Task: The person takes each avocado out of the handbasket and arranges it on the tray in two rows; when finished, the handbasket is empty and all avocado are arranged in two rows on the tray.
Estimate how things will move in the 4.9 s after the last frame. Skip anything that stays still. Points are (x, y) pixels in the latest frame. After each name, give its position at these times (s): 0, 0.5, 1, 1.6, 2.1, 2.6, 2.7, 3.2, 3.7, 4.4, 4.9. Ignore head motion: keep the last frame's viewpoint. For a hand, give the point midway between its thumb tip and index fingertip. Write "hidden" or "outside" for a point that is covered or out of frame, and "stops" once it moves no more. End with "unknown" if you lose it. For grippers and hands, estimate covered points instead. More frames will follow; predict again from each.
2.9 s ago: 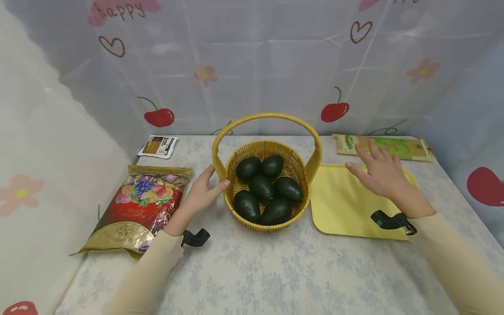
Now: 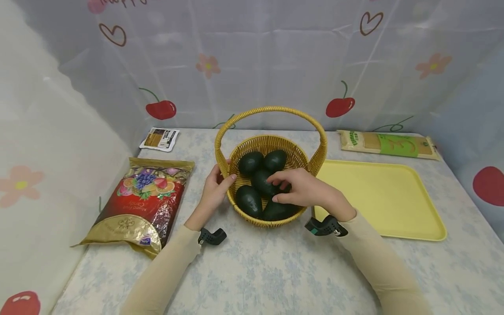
dark green avocado: (278, 210) (277, 209) (278, 209) (278, 209) (277, 208) (275, 205) (276, 209) (276, 210) (277, 198) (283, 195) (284, 190)
right hand: (273, 191) (279, 212) (282, 214) (281, 213) (278, 208) (281, 204) (280, 207) (278, 216) (277, 204) (276, 193) (282, 193)

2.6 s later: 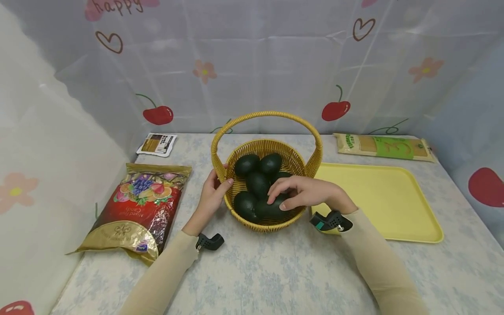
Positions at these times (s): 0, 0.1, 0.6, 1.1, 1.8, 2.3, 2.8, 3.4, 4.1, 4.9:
dark green avocado: (272, 208) (273, 213) (273, 214) (273, 202) (279, 199) (280, 193) (301, 191) (337, 186) (327, 176) (322, 173)
right hand: (278, 208) (277, 210) (275, 220) (274, 207) (272, 196) (278, 197) (298, 197) (335, 192) (324, 174) (323, 168)

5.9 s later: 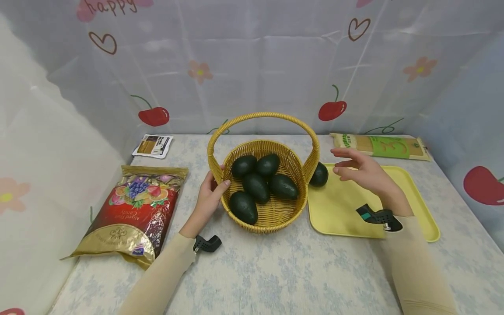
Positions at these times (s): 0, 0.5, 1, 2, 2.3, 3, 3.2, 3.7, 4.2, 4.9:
dark green avocado: (243, 207) (243, 207) (243, 207) (243, 207) (244, 209) (247, 211) (248, 212) (251, 213) (251, 212) (282, 197)
right hand: (335, 160) (327, 174) (287, 189) (242, 201) (241, 205) (245, 213) (245, 214) (245, 213) (247, 214) (279, 198)

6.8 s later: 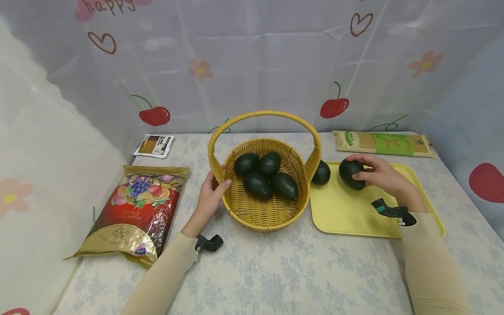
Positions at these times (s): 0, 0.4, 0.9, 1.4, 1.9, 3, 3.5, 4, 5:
right hand: (351, 167) (352, 167) (355, 165) (355, 161) (353, 159) (356, 159) (356, 159) (358, 158) (351, 161)

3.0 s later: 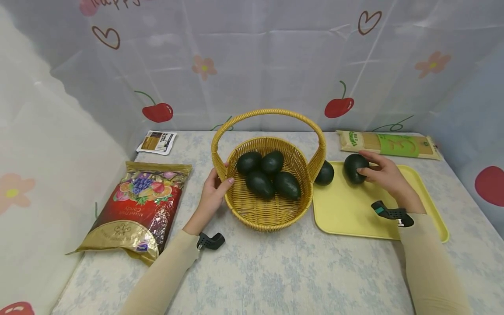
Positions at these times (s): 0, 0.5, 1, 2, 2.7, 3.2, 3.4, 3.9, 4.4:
right hand: (360, 159) (360, 159) (362, 158) (355, 161) (288, 184) (279, 187) (278, 190) (278, 194) (279, 184)

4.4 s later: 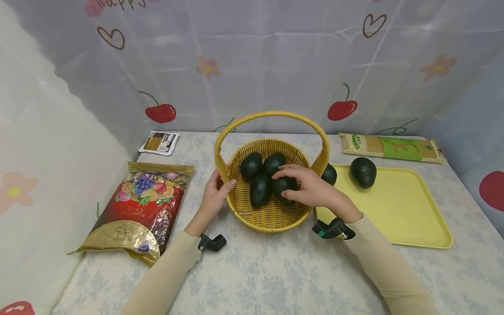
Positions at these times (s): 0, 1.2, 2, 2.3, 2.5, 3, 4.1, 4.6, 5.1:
dark green avocado: (285, 188) (299, 187) (386, 186) (405, 179) (408, 178) (413, 183) (413, 177) stops
right hand: (282, 187) (299, 185) (388, 181) (404, 172) (404, 170) (407, 174) (419, 167) stops

